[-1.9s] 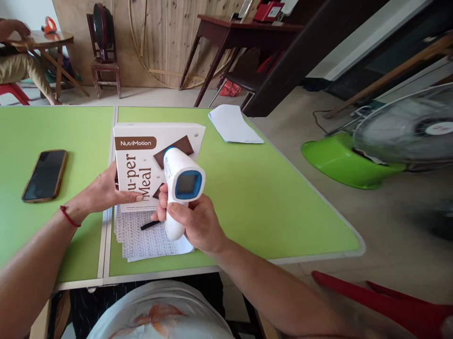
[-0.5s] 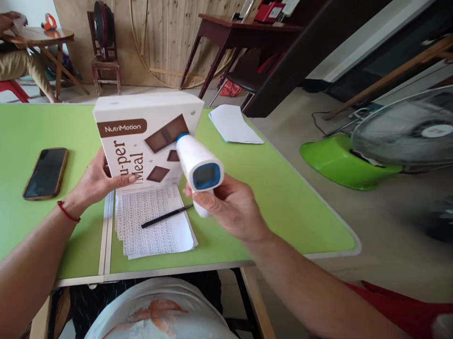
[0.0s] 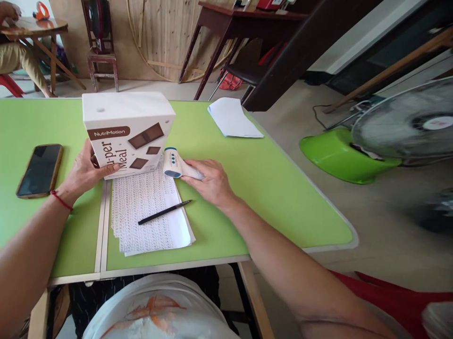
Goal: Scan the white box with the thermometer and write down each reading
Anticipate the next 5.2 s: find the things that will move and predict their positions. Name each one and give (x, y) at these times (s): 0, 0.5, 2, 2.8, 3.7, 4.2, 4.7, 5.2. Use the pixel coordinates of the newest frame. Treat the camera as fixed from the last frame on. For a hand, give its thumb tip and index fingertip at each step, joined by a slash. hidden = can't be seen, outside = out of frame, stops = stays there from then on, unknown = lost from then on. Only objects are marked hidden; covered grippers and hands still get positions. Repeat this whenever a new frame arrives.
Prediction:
black pen: (165, 212) (165, 212) (208, 197) stops
left hand: (122, 167)/(109, 143) (121, 160)/(101, 133) (163, 231)/(164, 217) stops
right hand: (180, 177)/(181, 165) (182, 185)/(180, 178) (179, 195)/(183, 201) (180, 194)/(184, 201) stops

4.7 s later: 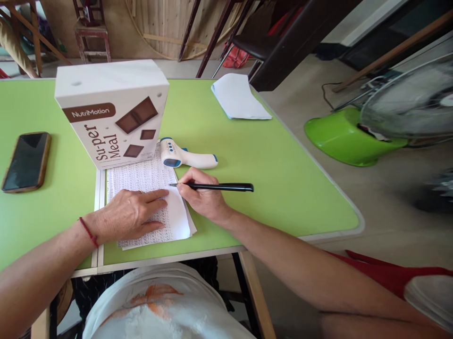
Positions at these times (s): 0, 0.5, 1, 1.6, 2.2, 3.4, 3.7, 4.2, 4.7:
white NutriMotion box: (115, 117) (115, 117) (115, 117) (115, 119) (120, 124) (151, 150) stops
white and blue infrared thermometer: (184, 156) (184, 156) (184, 156) (184, 156) (191, 143) (181, 172) stops
black pen: (212, 186) (212, 186) (204, 201) (156, 208) (145, 204) stops
left hand: (160, 222)/(162, 208) (160, 222)/(162, 208) (160, 212)/(158, 202) (116, 146)/(89, 118) (119, 152)/(96, 129) (141, 178)/(123, 154) (141, 178)/(125, 157) (141, 179)/(125, 158) (140, 178)/(126, 152)
right hand: (180, 184)/(186, 191) (181, 185)/(186, 191) (187, 181)/(183, 180) (180, 196)/(169, 198) (189, 163)/(196, 139) (162, 198)/(166, 194) (162, 198)/(162, 192) stops

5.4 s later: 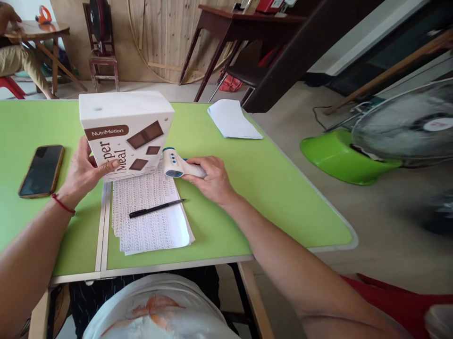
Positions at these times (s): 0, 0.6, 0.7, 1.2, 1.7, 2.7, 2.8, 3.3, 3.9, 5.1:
black pen: (157, 208) (158, 208) (160, 205) (218, 188) (218, 199) (218, 200) (219, 200) stops
left hand: (124, 163)/(107, 138) (122, 159)/(82, 133) (129, 171)/(108, 162) (170, 236)/(174, 215) stops
right hand: (181, 176)/(186, 165) (176, 202)/(174, 198) (177, 199)/(178, 198) (183, 190)/(185, 190) (185, 195)/(188, 200) (185, 196)/(188, 201) (185, 195)/(188, 200) (185, 196)/(188, 201) (186, 195)/(189, 201) (189, 194)/(191, 200)

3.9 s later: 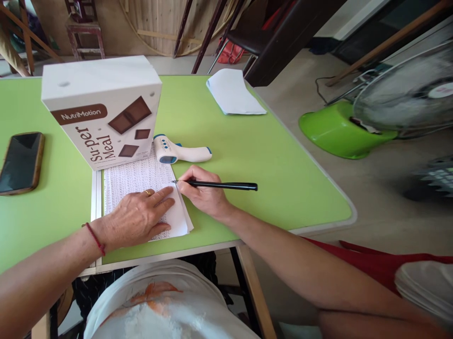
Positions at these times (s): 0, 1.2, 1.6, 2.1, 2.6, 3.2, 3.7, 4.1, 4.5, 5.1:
white NutriMotion box: (105, 114) (105, 114) (105, 114) (105, 114) (106, 119) (107, 121) (111, 123) (127, 139) (142, 155) (141, 156)
white and blue infrared thermometer: (178, 153) (178, 153) (178, 153) (178, 153) (178, 153) (171, 152) (170, 152) (229, 148) (183, 178) (170, 181)
black pen: (214, 185) (218, 183) (216, 183) (184, 200) (165, 199) stops
left hand: (167, 224)/(168, 205) (166, 224)/(168, 205) (166, 223)/(168, 204) (160, 206)/(160, 198) (107, 145)/(76, 121) (116, 155)/(88, 132) (110, 152)/(87, 129) (120, 162)/(112, 137) (131, 176)/(125, 144) (133, 182)/(126, 143)
right hand: (181, 182)/(184, 187) (184, 180)/(186, 186) (183, 183)/(186, 187) (188, 178)/(181, 178) (184, 183)/(175, 183) (188, 158)/(177, 147) (181, 162)/(175, 152) (194, 186)/(192, 162) (171, 206)/(169, 199) (155, 208)/(161, 201)

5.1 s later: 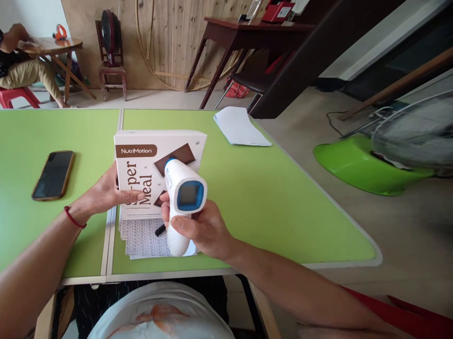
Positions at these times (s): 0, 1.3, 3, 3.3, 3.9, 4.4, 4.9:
white NutriMotion box: (157, 175) (157, 175) hidden (126, 140) stops
white and blue infrared thermometer: (183, 199) (181, 199) (186, 175) stops
black pen: (161, 230) (161, 230) (161, 230) (180, 215) (226, 183) (213, 200) (209, 202)
right hand: (168, 221)/(173, 216) (166, 219)/(167, 214) (190, 189)/(186, 179) (199, 202)/(190, 208) (194, 182)/(195, 180) (186, 199)/(191, 205) (185, 201)/(191, 207)

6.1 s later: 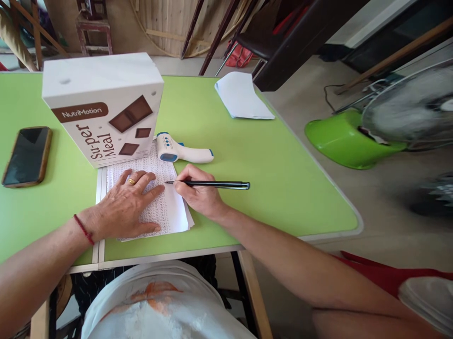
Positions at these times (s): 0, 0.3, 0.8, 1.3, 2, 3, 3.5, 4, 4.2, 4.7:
white NutriMotion box: (107, 112) (107, 112) (107, 112) (107, 112) (107, 112) (105, 113) (107, 112) (135, 141) (144, 149) (146, 150)
white and blue infrared thermometer: (180, 152) (180, 152) (180, 152) (180, 152) (180, 152) (180, 152) (173, 151) (194, 130) (245, 133) (188, 179)
black pen: (208, 184) (209, 183) (209, 184) (210, 183) (212, 184) (162, 200) stops
left hand: (160, 225)/(163, 190) (159, 225)/(163, 189) (159, 225)/(163, 189) (159, 225)/(163, 190) (159, 226)/(163, 190) (117, 146)/(87, 111) (111, 147)/(84, 123) (121, 161)/(114, 137) (126, 166)/(117, 140) (133, 173)/(118, 146)
right hand: (177, 182)/(183, 188) (177, 182)/(183, 188) (178, 182)/(184, 188) (180, 182)/(185, 188) (180, 182)/(186, 188) (177, 194)/(177, 195) (185, 167)/(177, 155) (189, 151)/(193, 137) (206, 158)/(208, 139) (168, 205)/(164, 190)

